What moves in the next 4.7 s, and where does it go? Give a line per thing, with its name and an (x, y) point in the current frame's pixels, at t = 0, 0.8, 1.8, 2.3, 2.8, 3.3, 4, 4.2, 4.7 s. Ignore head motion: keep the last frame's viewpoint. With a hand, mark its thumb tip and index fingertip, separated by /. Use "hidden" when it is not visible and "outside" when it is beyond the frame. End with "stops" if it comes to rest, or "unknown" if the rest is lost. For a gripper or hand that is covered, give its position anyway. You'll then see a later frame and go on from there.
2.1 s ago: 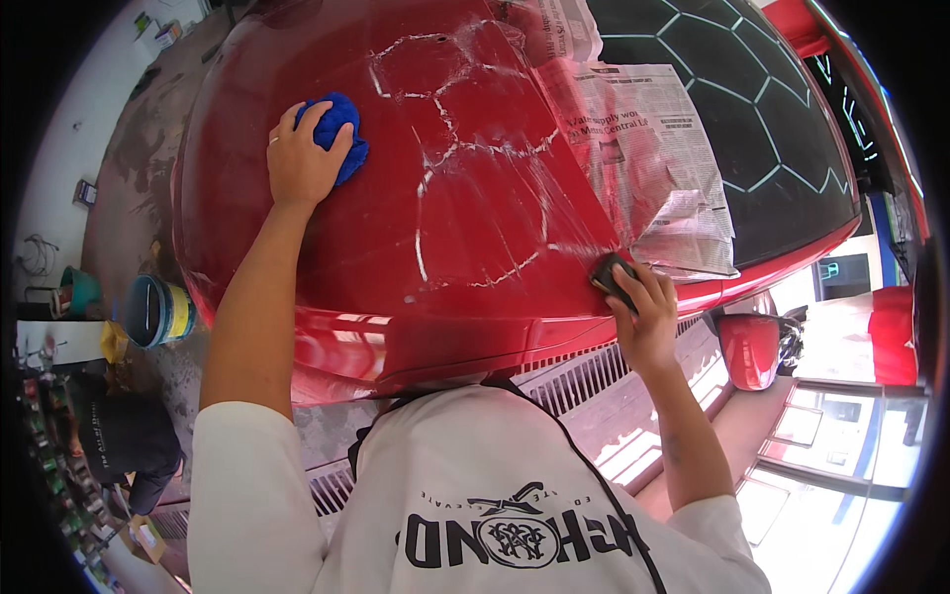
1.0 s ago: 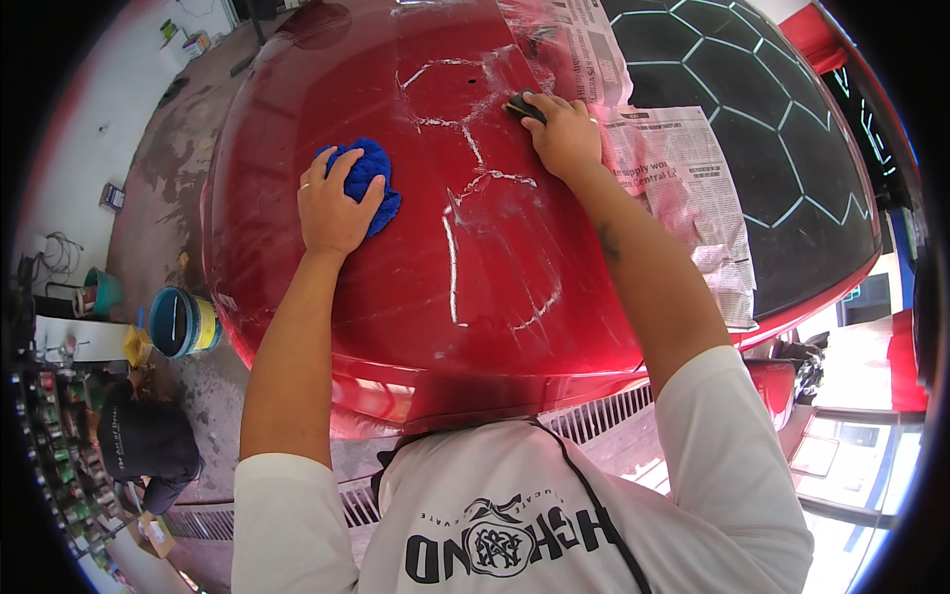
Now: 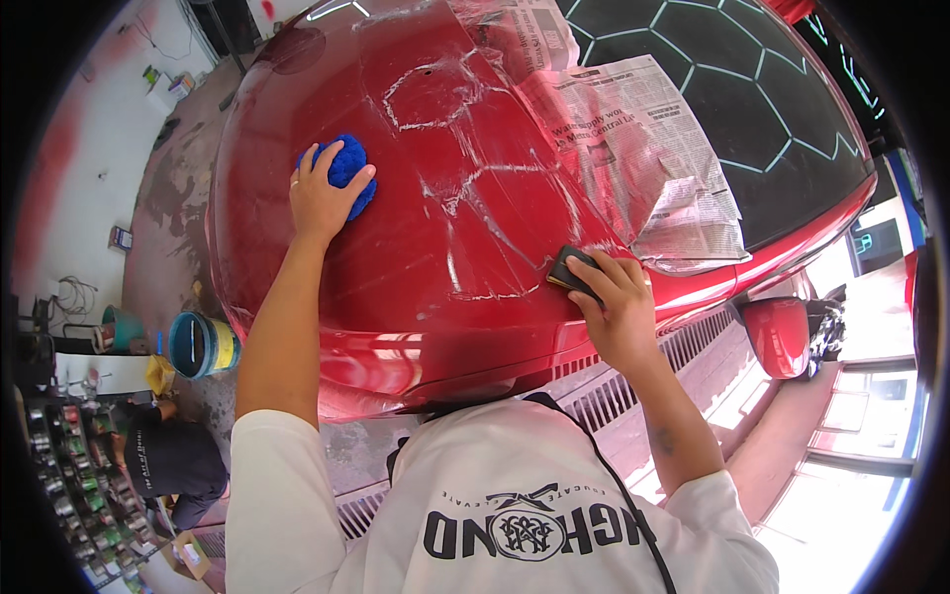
blue microfiber cloth: (344, 171) (491, 216) (342, 183) stops
black sanding block: (574, 272) (662, 305) (652, 356) (602, 282) (587, 238) (564, 256) (516, 218) (560, 307) (543, 307)
left hand: (368, 174)/(341, 144) (498, 234)/(491, 208) (563, 322)/(569, 259) (532, 311)/(542, 255) (567, 332)/(560, 252) (487, 321)/(490, 266) (441, 258)/(412, 210) (432, 252)/(399, 207) (432, 253)/(401, 206)
right hand: (580, 297)/(579, 264) (651, 318)/(672, 284) (645, 362)/(665, 333) (597, 307)/(617, 270) (588, 259)/(596, 225) (567, 275)/(560, 240) (530, 248)/(522, 218) (557, 315)/(544, 281) (541, 314)/(527, 282)

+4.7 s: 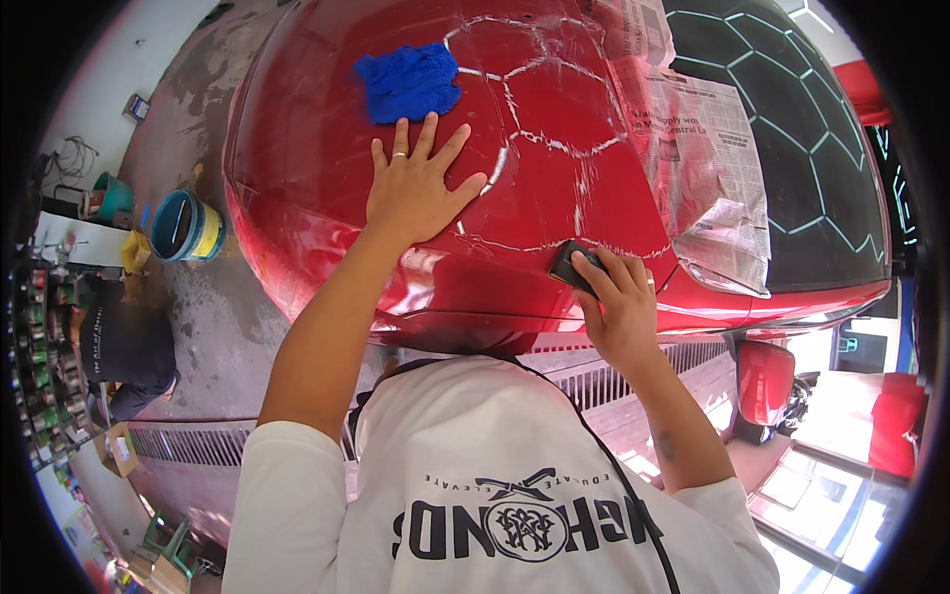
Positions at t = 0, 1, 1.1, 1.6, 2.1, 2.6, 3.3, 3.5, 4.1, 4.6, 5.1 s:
blue microfiber cloth: (408, 83) (408, 83) (408, 83) (408, 83) (408, 83) (408, 83) (408, 83) (408, 83) (538, 94) (505, 117) (636, 151)
black sanding block: (577, 267) (597, 264) (589, 237) (623, 261) (651, 273) (655, 250) (587, 83) (572, 62) (679, 295) (672, 307) (678, 290)
left hand: (477, 180)/(460, 125) (475, 181)/(461, 128) (476, 181)/(461, 128) (472, 180)/(460, 127) (468, 180)/(461, 129) (467, 182)/(462, 131) (467, 189)/(463, 137) (463, 189)/(457, 138) (556, 99)/(544, 75) (523, 120)/(513, 99) (641, 171)/(626, 119)
right hand: (571, 274)/(570, 237) (585, 273)/(587, 236) (587, 251)/(587, 215) (617, 266)/(621, 229) (640, 277)/(651, 243) (643, 257)/(657, 225) (588, 102)/(597, 78) (572, 80)/(580, 60) (665, 309)/(692, 279) (655, 319)/(692, 298) (703, 294)/(683, 270)

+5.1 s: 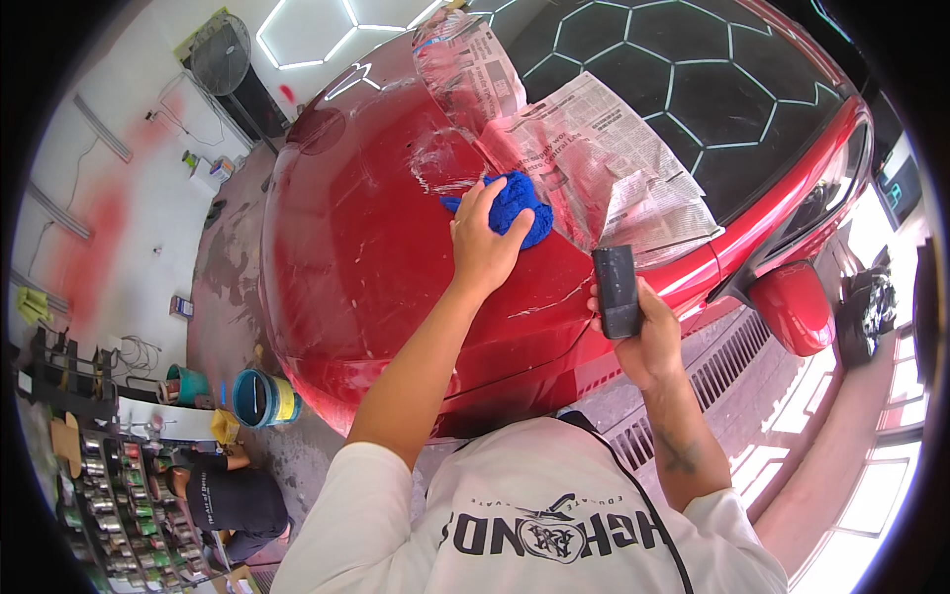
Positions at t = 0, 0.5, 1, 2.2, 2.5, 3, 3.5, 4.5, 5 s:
blue microfiber cloth: (512, 206) (503, 215) (476, 237) (531, 152) (528, 151) (528, 152) (527, 148) (523, 147) (540, 145)
black sanding block: (616, 291) (483, 310) (391, 338) (441, 162) (508, 251) (493, 214) (516, 238) (496, 220) (500, 201)
left hand: (531, 217)/(501, 184) (476, 306)/(473, 273) (394, 318)/(382, 317) (454, 170)/(441, 161) (514, 259)/(499, 230) (502, 218)/(485, 200) (523, 237)/(507, 217) (508, 231)/(493, 211) (507, 210)/(493, 188)
right hand: (643, 280)/(610, 272) (514, 274)/(493, 284) (462, 272)/(460, 233) (513, 143)/(517, 143) (512, 138)/(513, 140) (511, 135)/(512, 137) (510, 130)/(510, 134) (511, 137)/(505, 130) (531, 132)/(528, 125)

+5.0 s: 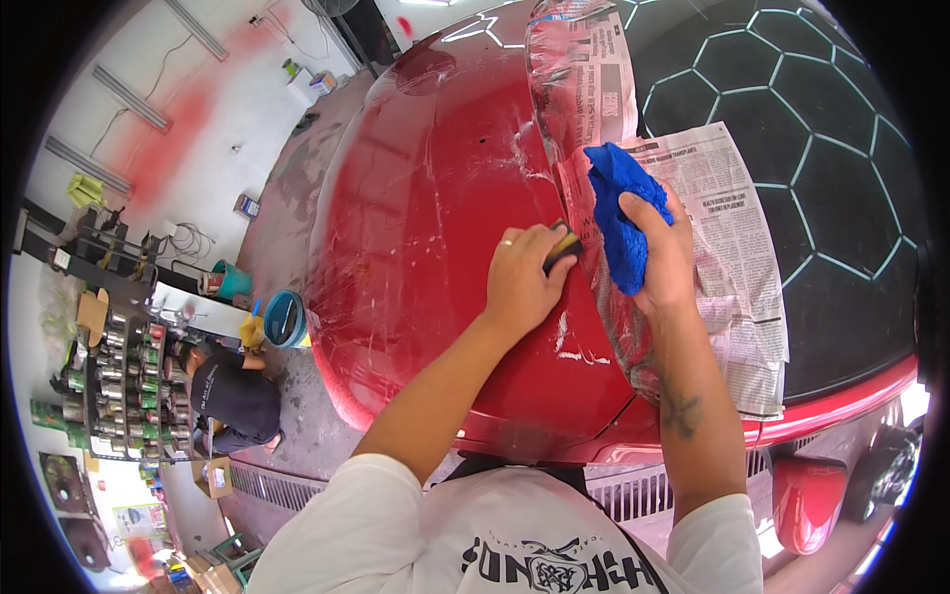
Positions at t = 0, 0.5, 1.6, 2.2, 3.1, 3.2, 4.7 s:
blue microfiber cloth: (625, 212) (607, 217) (593, 228) (585, 224) (395, 305) (403, 301) (489, 255)
black sanding block: (561, 249) (532, 269) (498, 241) (511, 275) (362, 341) (373, 337) (521, 364)
left hand: (566, 262)/(558, 232) (541, 268)/(534, 236) (507, 257)/(495, 231) (518, 280)/(506, 251) (360, 330)/(343, 314) (364, 325)/(347, 307) (509, 257)/(500, 236)
right hand: (619, 193)/(621, 177) (600, 205)/(602, 189) (583, 217)/(587, 202) (566, 222)/(572, 206) (373, 318)/(383, 268) (375, 369)/(362, 315) (527, 387)/(532, 354)

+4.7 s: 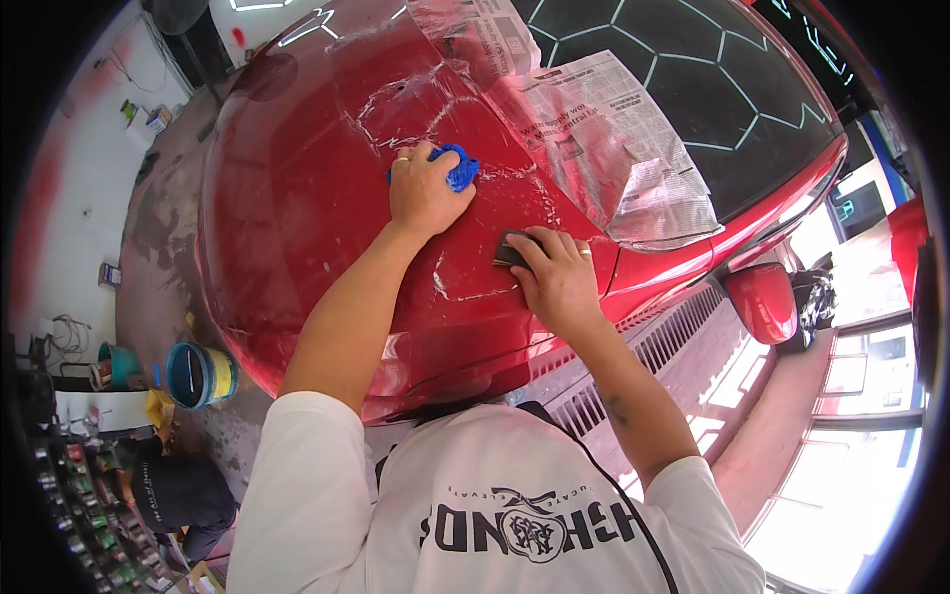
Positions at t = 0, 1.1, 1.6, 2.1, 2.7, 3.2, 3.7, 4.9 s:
blue microfiber cloth: (448, 169) (309, 172) stops
black sanding block: (515, 252) (454, 190) (420, 185) (400, 157) (439, 139) (494, 157) (530, 174) (488, 144)
left hand: (453, 176)/(441, 159) (327, 177)/(289, 152) (329, 177)/(290, 154) (330, 178)/(292, 154) (328, 179)/(291, 155) (326, 178)/(291, 154) (321, 181)/(287, 156) (329, 189)/(291, 160)
right hand: (526, 273)/(524, 238) (469, 216)/(459, 188) (438, 210)/(428, 183) (411, 169)/(401, 146) (450, 155)/(443, 132) (504, 177)/(501, 149) (538, 197)/(540, 167) (494, 158)/(488, 129)

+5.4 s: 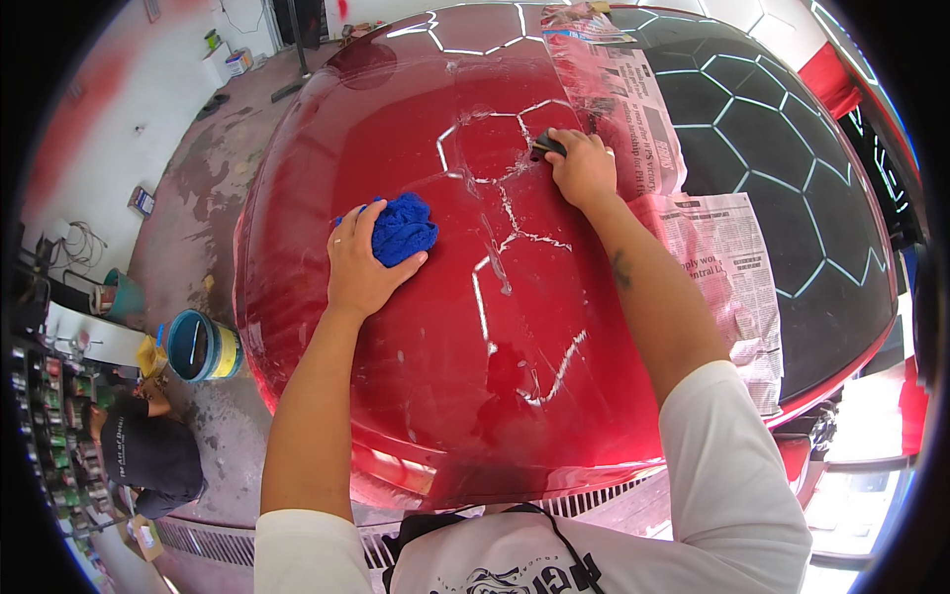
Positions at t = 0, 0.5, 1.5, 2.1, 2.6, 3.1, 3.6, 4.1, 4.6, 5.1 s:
black sanding block: (548, 146) (584, 252) (564, 159) (546, 164) (500, 122) (518, 164) (554, 265) (597, 339) (579, 273) (655, 395)
left hand: (416, 255)/(379, 202) (421, 249)/(385, 200) (424, 260)/(386, 206) (423, 256)/(385, 202) (424, 253)/(385, 200) (429, 253)/(389, 199) (427, 246)/(389, 196) (422, 248)/(384, 198) (423, 250)/(385, 197) (434, 264)/(402, 217)
right hand: (552, 158)/(554, 137) (587, 262)/(585, 231) (564, 167)/(565, 143) (548, 172)/(550, 147) (502, 130)/(503, 111) (521, 178)/(520, 153) (552, 272)/(549, 240) (593, 343)/(595, 310) (576, 285)/(580, 251) (661, 395)/(668, 366)

